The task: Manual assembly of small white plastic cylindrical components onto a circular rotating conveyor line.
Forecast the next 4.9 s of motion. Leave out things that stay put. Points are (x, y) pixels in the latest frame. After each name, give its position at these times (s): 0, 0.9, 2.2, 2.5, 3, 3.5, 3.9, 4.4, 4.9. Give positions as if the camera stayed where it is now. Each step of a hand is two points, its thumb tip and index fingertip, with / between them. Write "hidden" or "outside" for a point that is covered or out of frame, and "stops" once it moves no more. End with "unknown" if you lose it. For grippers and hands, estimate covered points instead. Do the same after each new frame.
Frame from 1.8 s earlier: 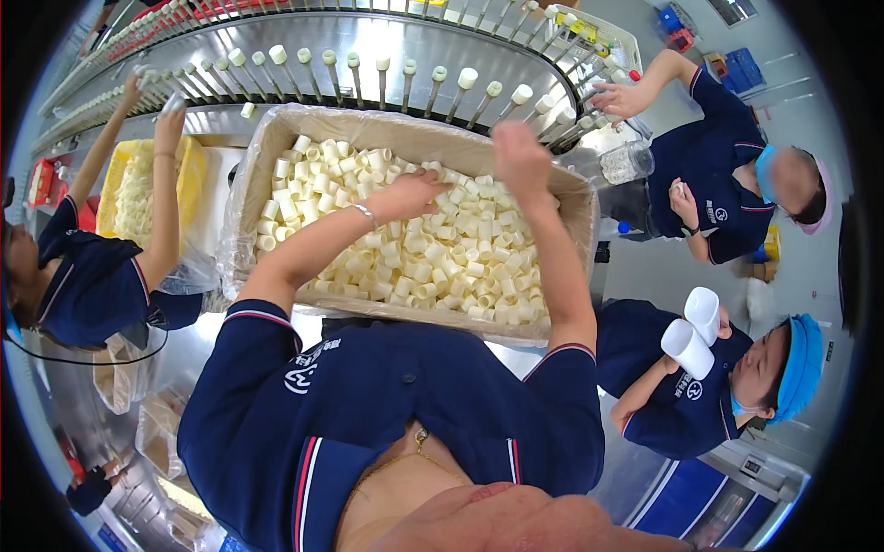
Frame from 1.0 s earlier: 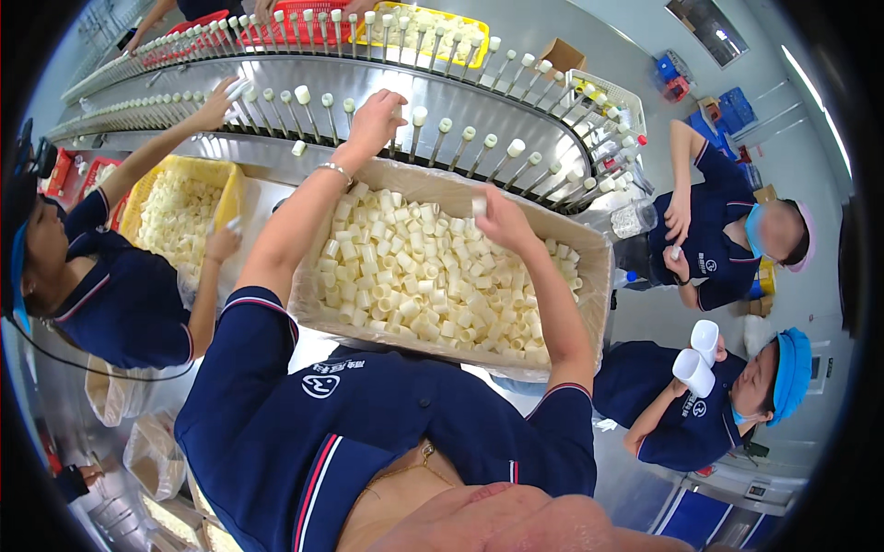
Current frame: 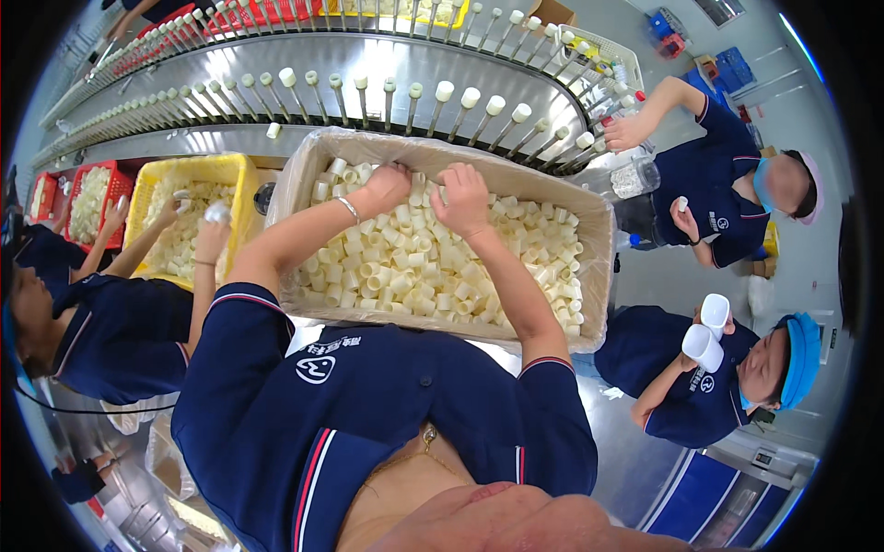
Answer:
white plastic cap: hidden hidden (456, 109) (484, 93) (531, 113) hidden hidden hidden hidden
white plastic cap: hidden hidden hidden (405, 146) (371, 82) hidden hidden hidden hidden
white plastic cap: hidden hidden hidden hidden hidden hidden hidden (496, 177) (486, 111)
left hand: (392, 190)/(400, 177) (402, 92)/(397, 75) (401, 194)/(422, 184) (405, 164)/(423, 134) (385, 91)/(380, 70) (443, 94)/(443, 87) (479, 142)/(518, 121) (409, 235)/(428, 218) (418, 233)/(427, 219)
right hand: (438, 187)/(446, 175) (472, 107)/(486, 96) (448, 118)/(458, 104) (474, 101)/(491, 91) (461, 176)/(458, 159) (393, 225)/(393, 207) (409, 226)/(407, 211) (503, 173)/(488, 165) (480, 116)/(487, 106)

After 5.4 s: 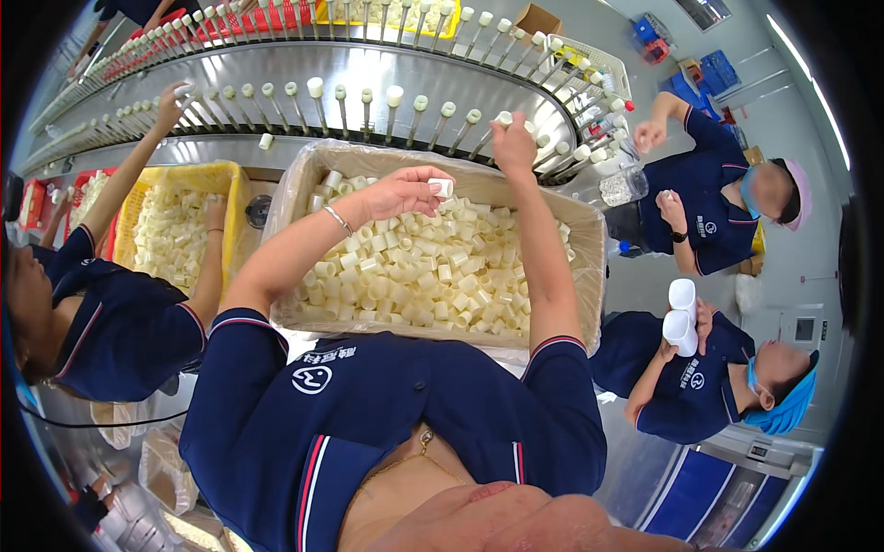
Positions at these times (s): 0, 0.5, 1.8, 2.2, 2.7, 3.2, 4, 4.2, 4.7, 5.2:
white plastic cap: (441, 188) (390, 124) hidden hidden hidden hidden hidden hidden hidden hidden
white plastic cap: hidden hidden hidden hidden hidden (434, 191) (457, 96) (470, 111) (470, 111) hidden
white plastic cap: hidden hidden hidden hidden hidden (501, 231) (481, 117) (497, 106) (546, 127) hidden
left hand: (436, 187)/(452, 181) (392, 138)/(399, 113) (413, 244)/(415, 233) (412, 237)/(416, 233) (411, 235)/(417, 223) (434, 204)/(442, 188) (440, 122)/(454, 105) (437, 172)/(452, 156) (441, 236)/(449, 227) (447, 243)/(455, 226)
right hand: (492, 124)/(511, 116) (454, 238)/(449, 223) (526, 124)/(534, 111) (539, 145)/(551, 138) (508, 250)/(517, 241) (497, 239)/(502, 222) (475, 121)/(486, 107) (489, 114)/(503, 104) (535, 131)/(545, 116) (497, 131)/(504, 120)

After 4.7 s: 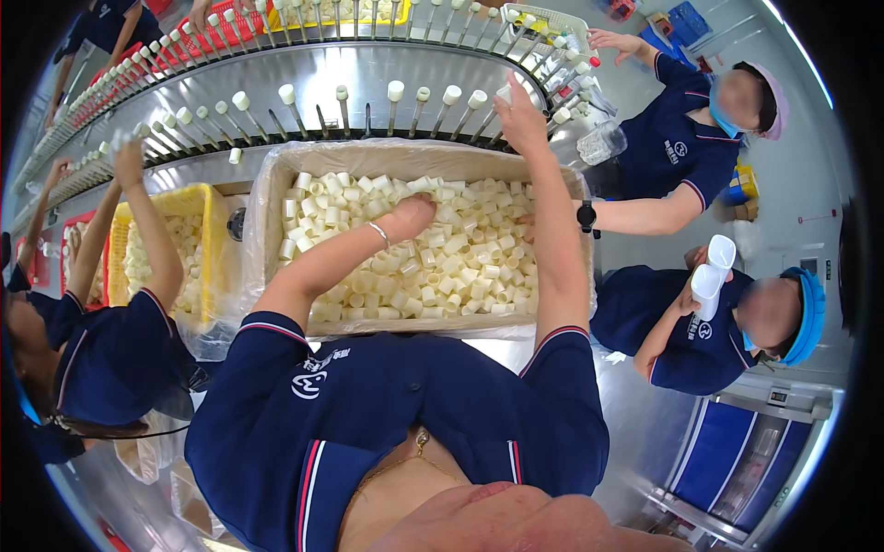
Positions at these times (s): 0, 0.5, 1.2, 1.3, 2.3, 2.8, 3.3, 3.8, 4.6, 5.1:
white plastic cap: hidden (424, 215) (420, 183) (391, 144) hidden hidden hidden hidden hidden hidden
white plastic cap: hidden hidden hidden hidden hidden hidden (428, 188) (386, 96) (486, 94) (486, 94)
left hand: (420, 220)/(427, 210) (425, 225)/(430, 207) (424, 192)/(422, 175) (402, 155)/(395, 139) (396, 212)/(405, 198) (400, 214)/(407, 205) (417, 207)/(420, 188) (385, 110)/(381, 94) (420, 193)/(428, 185) (392, 212)/(398, 204)
right hand: (495, 99)/(503, 83) (459, 106)/(465, 94) (499, 214)/(498, 201) (487, 195)/(486, 182) (417, 88)/(419, 79) (449, 94)/(458, 87) (448, 189)/(443, 181) (447, 203)/(435, 182) (490, 113)/(504, 101) (424, 204)/(425, 195)

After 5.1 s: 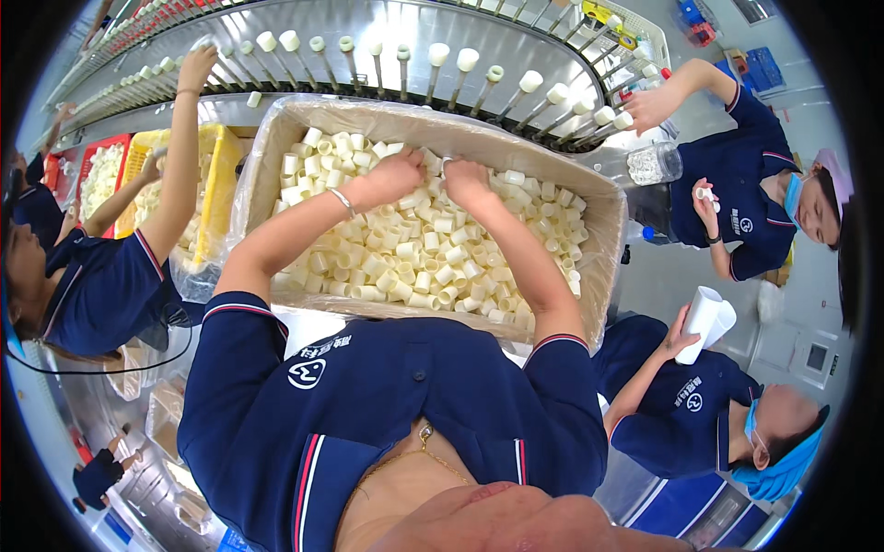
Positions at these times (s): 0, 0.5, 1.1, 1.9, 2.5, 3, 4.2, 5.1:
white plastic cap: hidden (452, 148) (527, 84) hidden hidden hidden hidden hidden
white plastic cap: hidden hidden hidden (443, 170) (484, 64) (540, 84) hidden hidden
white plastic cap: hidden hidden hidden (486, 168) (510, 76) hidden hidden hidden
left hand: (408, 182)/(415, 175) (419, 127)/(422, 105) (468, 86)/(479, 72) (445, 188)/(448, 168) (482, 69)/(488, 51) (483, 177)/(492, 175) (425, 111)/(433, 87) (481, 199)/(492, 197)
right hand: (445, 181)/(449, 172) (454, 157)/(453, 139) (513, 95)/(531, 86) (481, 179)/(483, 162) (506, 87)/(514, 74) (493, 187)/(498, 184) (478, 90)/(485, 72) (509, 208)/(516, 202)

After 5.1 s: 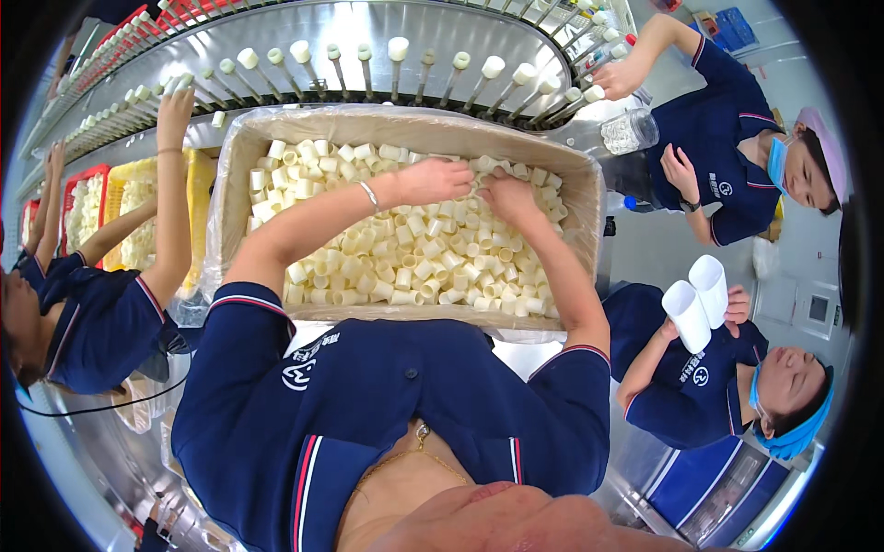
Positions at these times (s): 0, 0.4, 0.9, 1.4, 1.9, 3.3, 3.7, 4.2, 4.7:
white plastic cap: hidden hidden (462, 196) (501, 67) hidden hidden hidden hidden hidden
white plastic cap: hidden hidden hidden hidden hidden (322, 37) (397, 47) (460, 57) (460, 57)
white plastic cap: hidden hidden hidden hidden hidden (478, 57) (516, 65) hidden hidden
left hand: (452, 189)/(463, 186) (442, 187)/(454, 180) (388, 80)/(393, 60) (437, 68)/(456, 54) (429, 187)/(438, 180) (332, 43)/(323, 26) (398, 56)/(399, 40) (440, 143)/(466, 135) (453, 192)/(463, 189)
right hand: (483, 194)/(489, 187) (471, 196)/(476, 186) (472, 202)/(457, 184) (493, 70)/(502, 58) (536, 96)/(544, 69) (470, 62)/(482, 45) (510, 70)/(519, 55) (561, 82)/(569, 83) (523, 154)/(538, 134)

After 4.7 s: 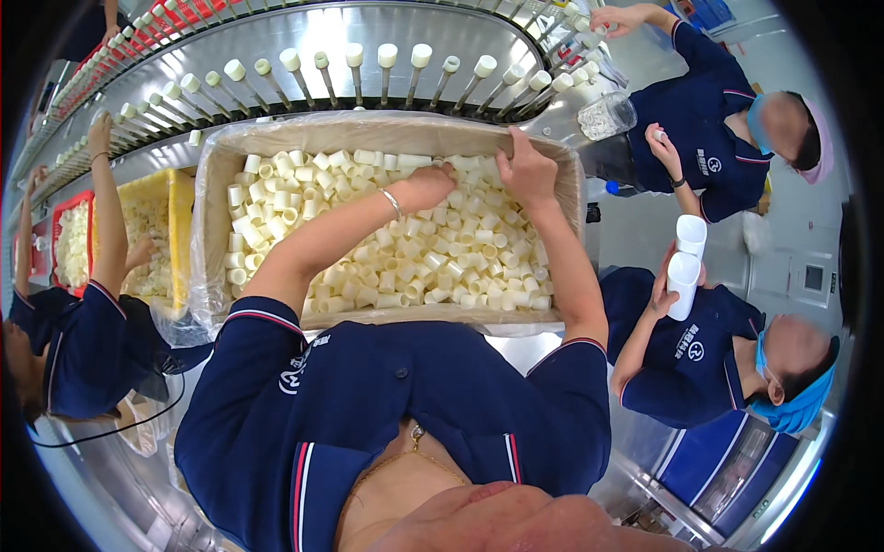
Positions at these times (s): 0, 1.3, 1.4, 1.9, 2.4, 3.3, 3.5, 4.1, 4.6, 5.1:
white plastic cap: hidden (342, 52) (373, 51) (373, 51) hidden hidden hidden hidden hidden hidden
white plastic cap: hidden (469, 152) (473, 136) (487, 66) hidden hidden hidden hidden hidden hidden
white plastic cap: hidden hidden hidden hidden (376, 218) (335, 49) hidden hidden hidden hidden
white plastic cap: hidden hidden hidden hidden hidden (428, 119) (443, 74) (509, 40) hidden hidden
left hand: (434, 191)/(444, 188) (350, 63)/(356, 43) (368, 82)/(384, 60) (389, 204)/(395, 193) (372, 225)/(385, 214) (340, 60)/(338, 42) (360, 62)/(367, 41) (369, 190)/(385, 179) (406, 204)/(417, 199) (419, 189)/(414, 170)
right hand: (500, 148)/(512, 127) (466, 161)/(468, 143) (465, 146)/(467, 135) (478, 66)/(493, 59) (475, 178)/(464, 169) (419, 130)/(425, 111) (432, 83)/(439, 68) (502, 64)/(490, 48) (534, 77)/(550, 73) (500, 150)/(513, 116)

